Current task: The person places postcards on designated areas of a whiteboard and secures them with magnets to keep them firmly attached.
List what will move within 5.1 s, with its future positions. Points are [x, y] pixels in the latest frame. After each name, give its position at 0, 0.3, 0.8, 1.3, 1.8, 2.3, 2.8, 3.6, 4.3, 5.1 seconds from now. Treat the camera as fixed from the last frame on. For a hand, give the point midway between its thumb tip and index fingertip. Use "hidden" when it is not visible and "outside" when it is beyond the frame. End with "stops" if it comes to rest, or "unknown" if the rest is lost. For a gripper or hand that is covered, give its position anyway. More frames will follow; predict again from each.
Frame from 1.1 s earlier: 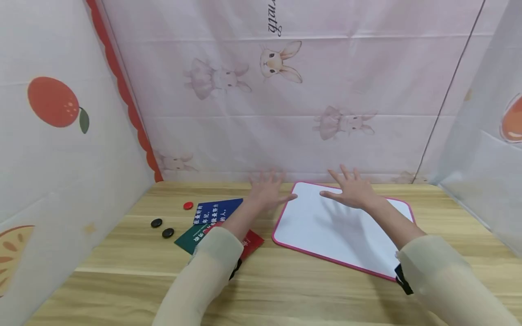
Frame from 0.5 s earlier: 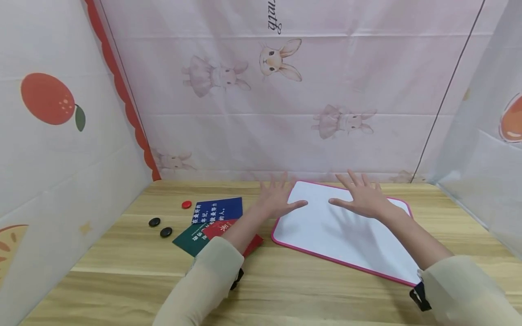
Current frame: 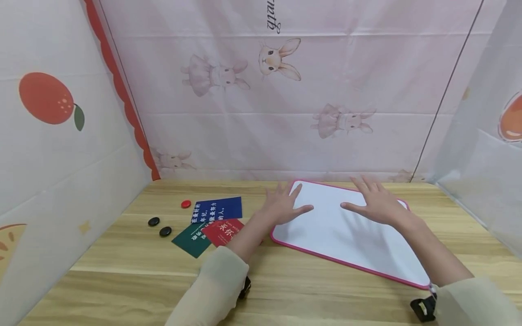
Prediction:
right hand: [344, 191] [351, 195] [358, 201] [369, 215] [379, 233] stops

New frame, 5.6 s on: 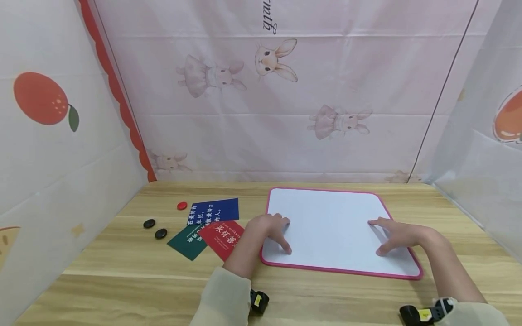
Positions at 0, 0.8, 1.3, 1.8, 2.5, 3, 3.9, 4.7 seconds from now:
pink-framed whiteboard: [335, 230] [333, 230] [331, 231] [329, 231] [325, 232] stops
left hand: [286, 237] [287, 232] [283, 234] [281, 234] [277, 235] [275, 232] stops
right hand: [369, 237] [369, 235] [366, 236] [365, 236] [361, 238] [359, 235] [363, 224] unknown

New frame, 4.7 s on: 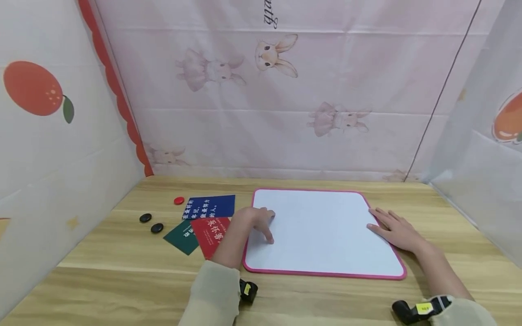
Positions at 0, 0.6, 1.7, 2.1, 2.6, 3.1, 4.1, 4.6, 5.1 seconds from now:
left hand: [271, 228] [274, 215] [212, 206] [195, 213] [192, 213] [188, 209] [185, 194] [189, 199] [194, 197]

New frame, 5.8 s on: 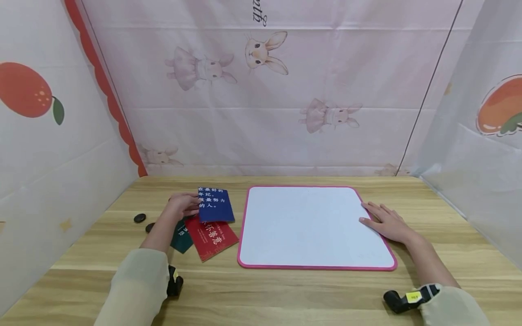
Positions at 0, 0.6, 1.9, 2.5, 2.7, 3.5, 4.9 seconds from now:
blue postcard: [215, 205] [215, 205] [235, 205] [242, 205] [245, 205] [254, 207] [261, 211]
left hand: [193, 197] [195, 197] [216, 194] [223, 194] [226, 194] [237, 195] [244, 200]

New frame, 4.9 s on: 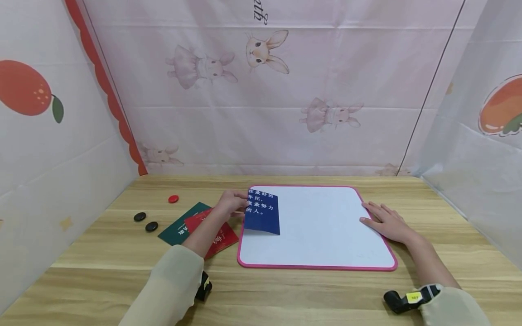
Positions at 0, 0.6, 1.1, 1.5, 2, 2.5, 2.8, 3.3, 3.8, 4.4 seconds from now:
left hand: [245, 199] [247, 202] [247, 203] [248, 204] [248, 205] [248, 206] [248, 206] [248, 205] [242, 196] [219, 183]

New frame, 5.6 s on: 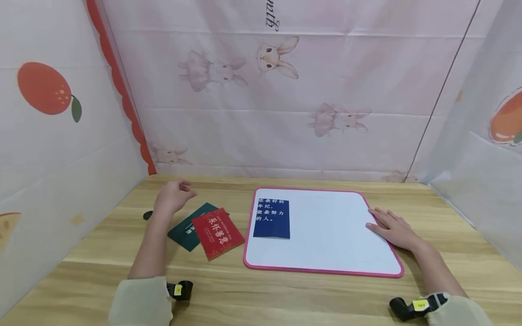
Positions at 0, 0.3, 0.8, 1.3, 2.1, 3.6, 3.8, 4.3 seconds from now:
black round magnet: [160, 224] [160, 224] [160, 224] [161, 223] [162, 219] [167, 215] [170, 214] [181, 209]
left hand: [190, 188] [178, 194] [163, 208] [158, 223] [160, 224] [165, 218] [168, 217] [178, 211]

